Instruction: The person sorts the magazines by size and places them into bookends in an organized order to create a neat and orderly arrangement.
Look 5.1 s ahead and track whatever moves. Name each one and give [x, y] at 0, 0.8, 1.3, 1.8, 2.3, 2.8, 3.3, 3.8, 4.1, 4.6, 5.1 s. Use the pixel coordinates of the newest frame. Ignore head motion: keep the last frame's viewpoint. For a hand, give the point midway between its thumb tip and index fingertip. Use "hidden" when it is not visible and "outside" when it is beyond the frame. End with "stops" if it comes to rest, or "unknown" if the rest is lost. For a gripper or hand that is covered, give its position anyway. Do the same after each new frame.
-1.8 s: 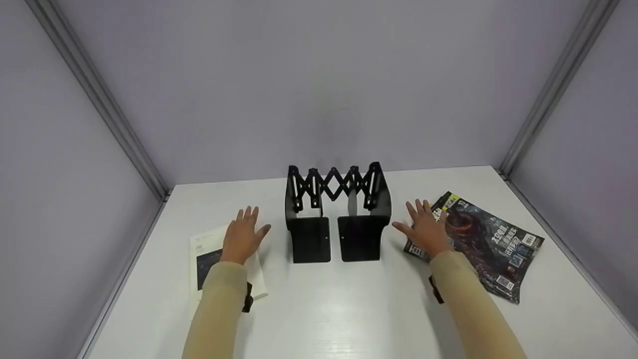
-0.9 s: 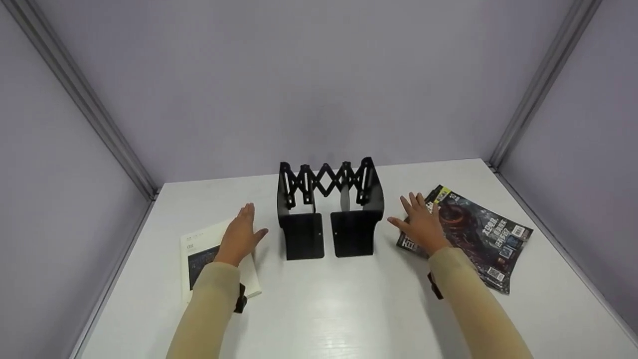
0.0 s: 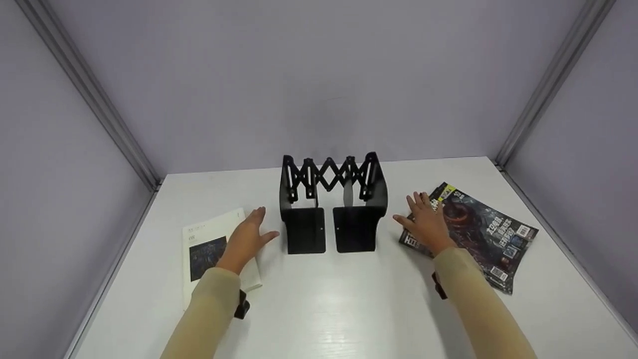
left hand: [273, 218] [284, 214] [286, 207] stops
right hand: [401, 205] [401, 210] [405, 213] [405, 214] [410, 218] [416, 219] [428, 228] [435, 232] [442, 234] [452, 236] [458, 242]

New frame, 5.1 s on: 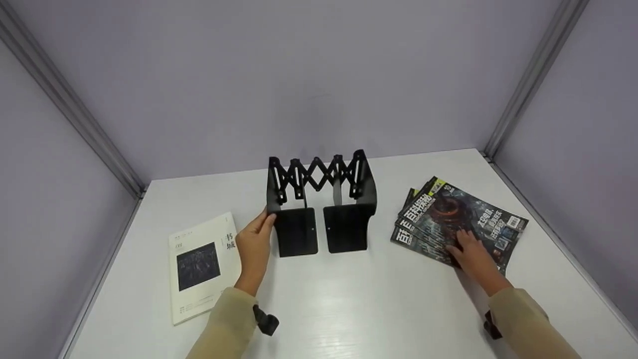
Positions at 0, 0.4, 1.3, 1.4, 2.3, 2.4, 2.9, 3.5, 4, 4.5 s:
dark magazine with green back cover: [465, 223] [465, 223] [465, 223] [465, 223] [464, 220] [464, 220] [465, 219] [466, 217] [469, 214] [472, 212]
right hand: [450, 236] [452, 239] [453, 243] [453, 243] [460, 247] [459, 247] [458, 244] [453, 247] [461, 233] [465, 230]

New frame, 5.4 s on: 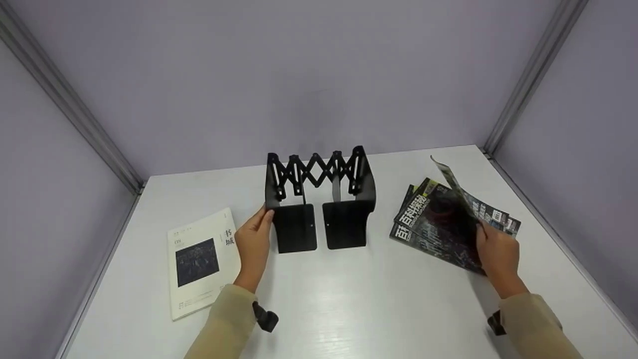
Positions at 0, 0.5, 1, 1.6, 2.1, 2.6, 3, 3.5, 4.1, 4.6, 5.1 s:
dark magazine with green back cover: [464, 201] [459, 197] [457, 195] [452, 195] [451, 194] [449, 194] [449, 195] [447, 200] [441, 214] [439, 228] [436, 237]
right hand: [478, 221] [474, 218] [477, 221] [475, 226] [474, 229] [471, 229] [469, 233] [468, 237] [467, 255] [464, 272] [462, 282]

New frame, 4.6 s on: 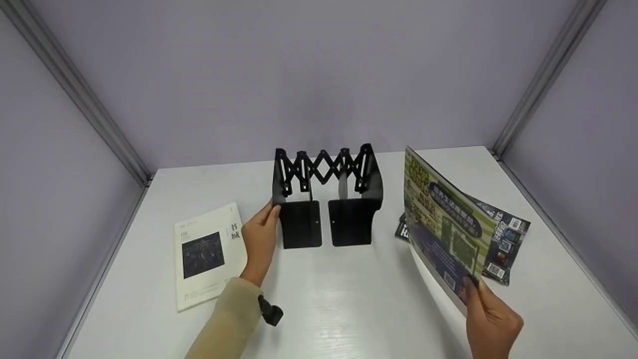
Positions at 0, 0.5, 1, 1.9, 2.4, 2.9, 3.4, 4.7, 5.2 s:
dark magazine with green back cover: [446, 228] [443, 237] [431, 242] [401, 228] [383, 205] [372, 195] [367, 191] [353, 190] [350, 189]
right hand: [471, 273] [468, 284] [461, 288] [430, 272] [407, 247] [393, 236] [384, 229] [364, 228] [358, 229]

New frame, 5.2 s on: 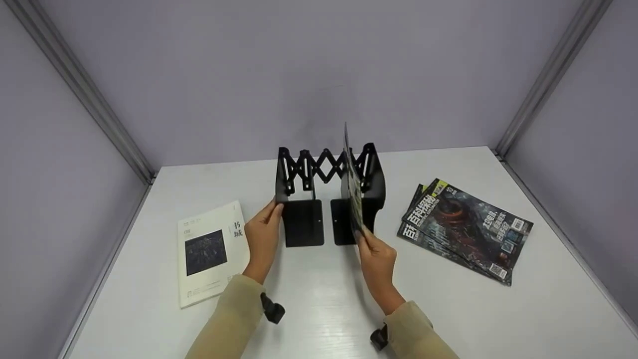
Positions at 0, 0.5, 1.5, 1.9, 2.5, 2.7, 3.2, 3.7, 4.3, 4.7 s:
right hand: [360, 228] [358, 228] [351, 228] [349, 228] [348, 230] [349, 230] [349, 231] [353, 235] [375, 240] [401, 235]

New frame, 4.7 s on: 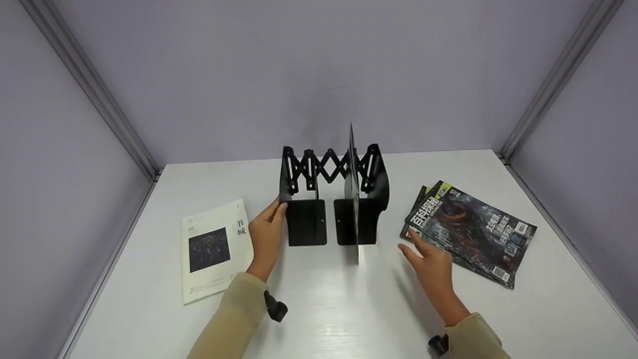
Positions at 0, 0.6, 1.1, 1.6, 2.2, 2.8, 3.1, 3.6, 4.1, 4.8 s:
right hand: [404, 236] [431, 234] [450, 234] [465, 237] [464, 240] [458, 252] [458, 254] [460, 257] [462, 257] [456, 252]

